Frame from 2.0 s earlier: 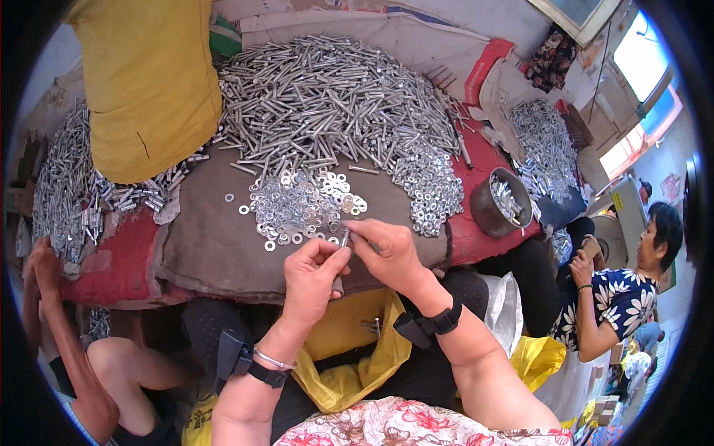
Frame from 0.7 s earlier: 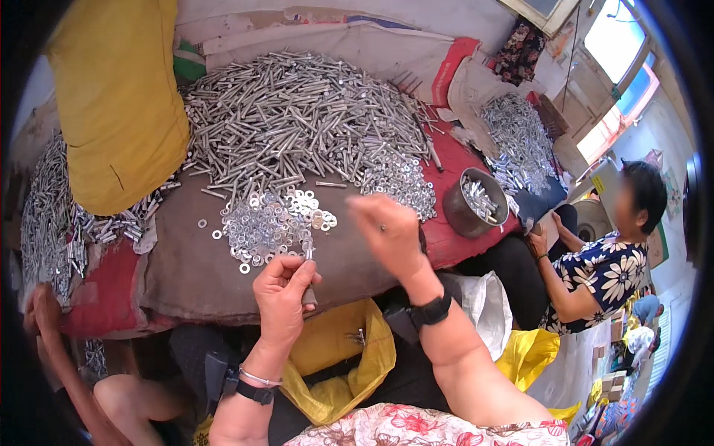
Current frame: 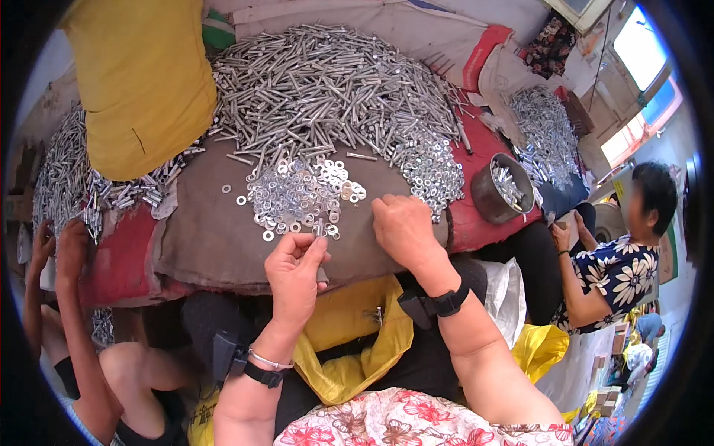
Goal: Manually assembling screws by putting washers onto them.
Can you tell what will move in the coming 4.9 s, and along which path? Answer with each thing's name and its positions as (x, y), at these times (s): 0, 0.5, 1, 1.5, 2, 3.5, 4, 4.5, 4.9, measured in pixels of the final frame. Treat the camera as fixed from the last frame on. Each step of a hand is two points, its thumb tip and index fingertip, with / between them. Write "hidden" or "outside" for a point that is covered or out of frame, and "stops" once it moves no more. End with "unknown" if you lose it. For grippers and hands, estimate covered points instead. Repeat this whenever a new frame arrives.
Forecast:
silver bolt: (319, 231) (330, 236) (340, 237) (346, 237) (343, 237) (349, 244) (368, 253) (328, 228) (336, 233)
left hand: (322, 239)/(320, 244) (332, 245)/(329, 249) (342, 246)/(337, 248) (348, 248)/(344, 250) (344, 246)/(341, 247) (347, 255)/(341, 256) (362, 263)/(357, 264) (328, 239)/(324, 245) (334, 248)/(329, 250)
right hand: (380, 216)/(384, 218) (347, 224)/(350, 223) (344, 228)/(343, 225) (379, 207)/(382, 208) (354, 223)/(355, 220) (356, 232)/(357, 236) (349, 213)/(311, 212) (350, 202)/(338, 198) (339, 223)/(342, 229)

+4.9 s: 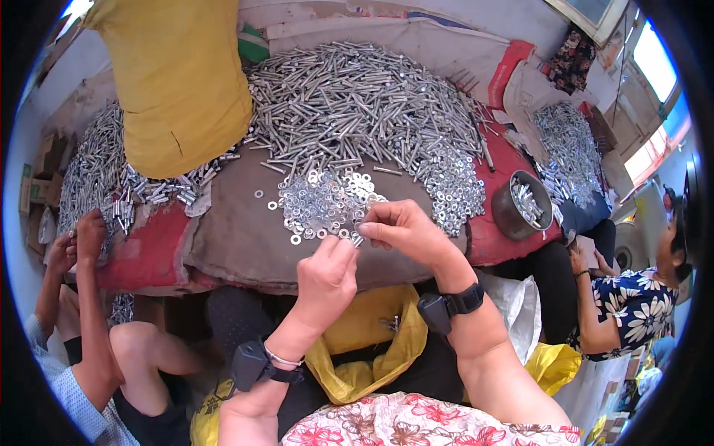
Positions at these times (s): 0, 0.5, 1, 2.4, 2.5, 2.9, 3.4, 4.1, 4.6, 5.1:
silver bolt: (357, 240) (381, 296) hidden hidden hidden hidden hidden hidden hidden hidden
silver bolt: (387, 171) (387, 171) (378, 179) (369, 247) (366, 246) (346, 244) (352, 240) (369, 239) (366, 235) (365, 231)
left hand: (354, 253)/(349, 255) (372, 300)/(371, 296) (277, 194)/(274, 189) (366, 251)/(368, 252) (363, 250)/(363, 250) (342, 234)/(343, 241) (364, 243)/(360, 250) (374, 245)/(371, 252) (371, 245)/(368, 247) (366, 243)/(362, 245)
right hand: (360, 231)/(363, 236) (382, 185)/(389, 182) (381, 191)/(386, 182) (377, 234)/(375, 240) (372, 239)/(374, 248) (365, 210)/(370, 211) (400, 206)/(404, 206) (389, 213)/(391, 211) (379, 236)/(376, 225) (400, 193)/(403, 193)

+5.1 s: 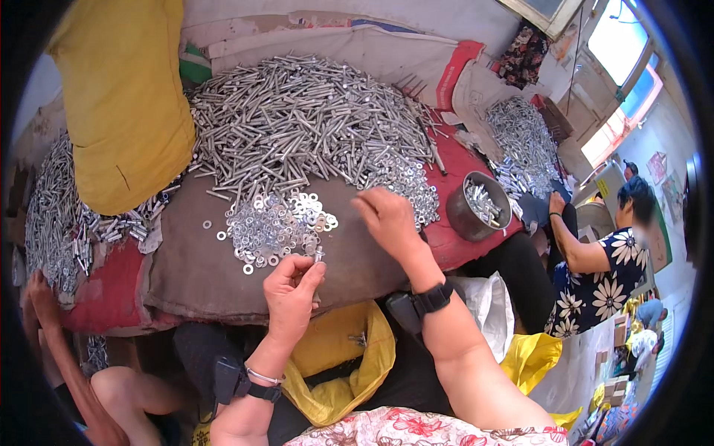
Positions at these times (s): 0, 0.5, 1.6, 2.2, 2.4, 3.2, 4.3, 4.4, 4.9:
silver bolt: (319, 255) (316, 257) (327, 265) (362, 337) hidden hidden hidden hidden hidden
silver bolt: hidden hidden hidden hidden hidden (340, 198) (305, 248) (305, 249) (317, 265)
left hand: (323, 265)/(320, 268) (320, 268)/(317, 265) (324, 277)/(321, 276) (355, 337)/(352, 332) (323, 287)/(318, 281) (177, 195)/(172, 186) (276, 234)/(283, 243) (283, 235)/(291, 245) (317, 249)/(318, 258)
right hand: (353, 209)/(357, 208) (344, 209)/(346, 205) (323, 243)/(292, 242) (290, 193)/(298, 189) (293, 200)/(301, 190) (349, 199)/(352, 195) (314, 260)/(319, 251) (313, 262)/(323, 258) (346, 221)/(347, 214)

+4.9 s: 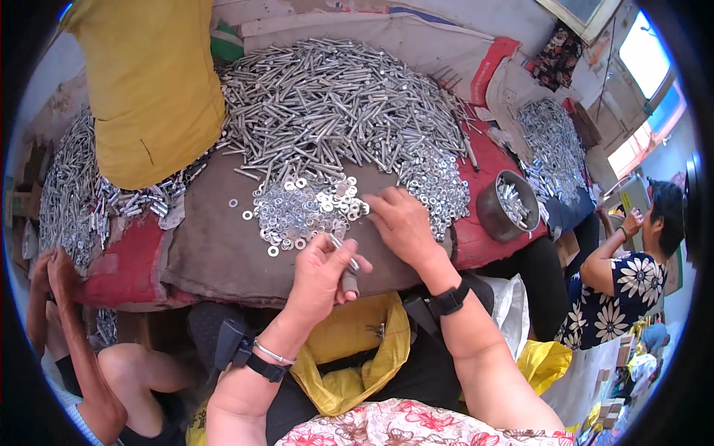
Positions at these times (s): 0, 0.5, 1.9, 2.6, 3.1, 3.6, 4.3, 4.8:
silver bolt: (344, 252) (352, 248) (351, 243) (355, 248) (349, 242) (355, 254) (328, 236) (361, 309)
left hand: (345, 236)/(345, 245) (361, 255)/(355, 262) (355, 255)/(348, 259) (358, 257)/(351, 261) (353, 253)/(349, 255) (358, 264)/(351, 268) (333, 244)/(326, 251) (353, 315)/(350, 310)
right hand: (375, 209)/(377, 203) (365, 245)/(360, 235) (385, 202)/(387, 197) (411, 180)/(415, 179) (364, 227)/(362, 222) (360, 243)/(364, 243) (355, 237)/(350, 201) (364, 192)/(369, 189)

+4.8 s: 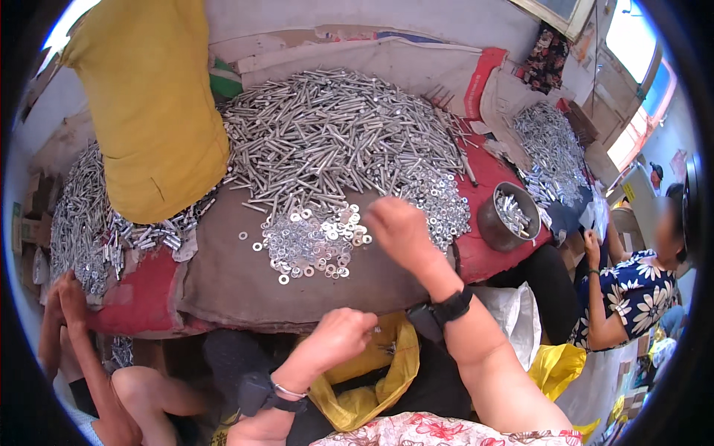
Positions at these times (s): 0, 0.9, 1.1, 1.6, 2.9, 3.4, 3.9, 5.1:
silver bolt: hidden (363, 215) (357, 236) (341, 267) (350, 269) (351, 268) (359, 272) (363, 276)
metal sleeve: hidden hidden (282, 209) (323, 260) hidden hidden hidden hidden
left hand: (366, 335)/(364, 331) (215, 198)/(211, 196) (277, 191)/(278, 194) (330, 256)/(331, 262) (360, 273)/(354, 277) (357, 273)/(354, 274) (364, 282)/(357, 281) (366, 284)/(359, 283)
right hand: (371, 218)/(376, 215) (373, 224)/(373, 217) (362, 240)/(363, 235) (352, 275)/(349, 264) (365, 250)/(362, 245) (362, 264)/(358, 256) (389, 237)/(395, 235) (371, 268)/(367, 262)

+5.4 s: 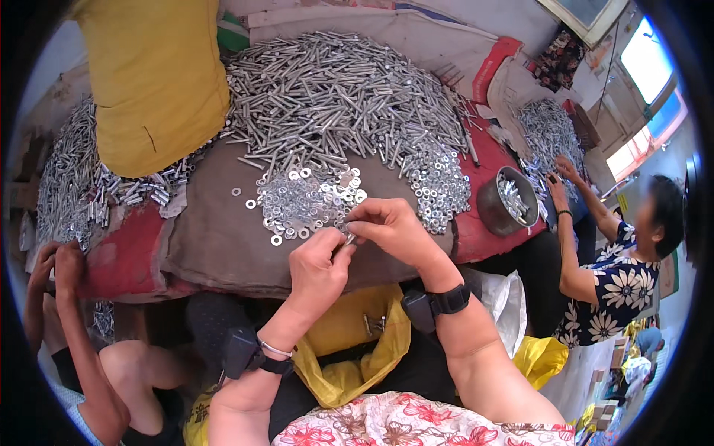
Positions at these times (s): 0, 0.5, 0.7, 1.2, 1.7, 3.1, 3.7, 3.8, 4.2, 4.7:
silver bolt: (349, 239) (354, 237) (351, 238) (388, 266) (379, 318) hidden hidden hidden hidden hidden
silver bolt: hidden hidden hidden hidden hidden (320, 221) (344, 231) (346, 232) (355, 231) (343, 231)
left hand: (351, 245)/(344, 245) (355, 250)/(346, 247) (348, 248)/(344, 246) (376, 271)/(374, 267) (371, 310)/(371, 304) (289, 188)/(289, 198) (341, 226)/(343, 234) (342, 228)/(345, 237) (358, 236)/(355, 242) (349, 235)/(346, 238)
right hand: (353, 228)/(351, 225) (363, 231)/(362, 224) (357, 232)/(360, 228) (361, 195)/(331, 209) (347, 167)/(345, 157) (330, 231)/(333, 221) (384, 175)/(378, 167) (382, 176)/(376, 168) (374, 212)/(372, 205) (361, 221)/(355, 209)

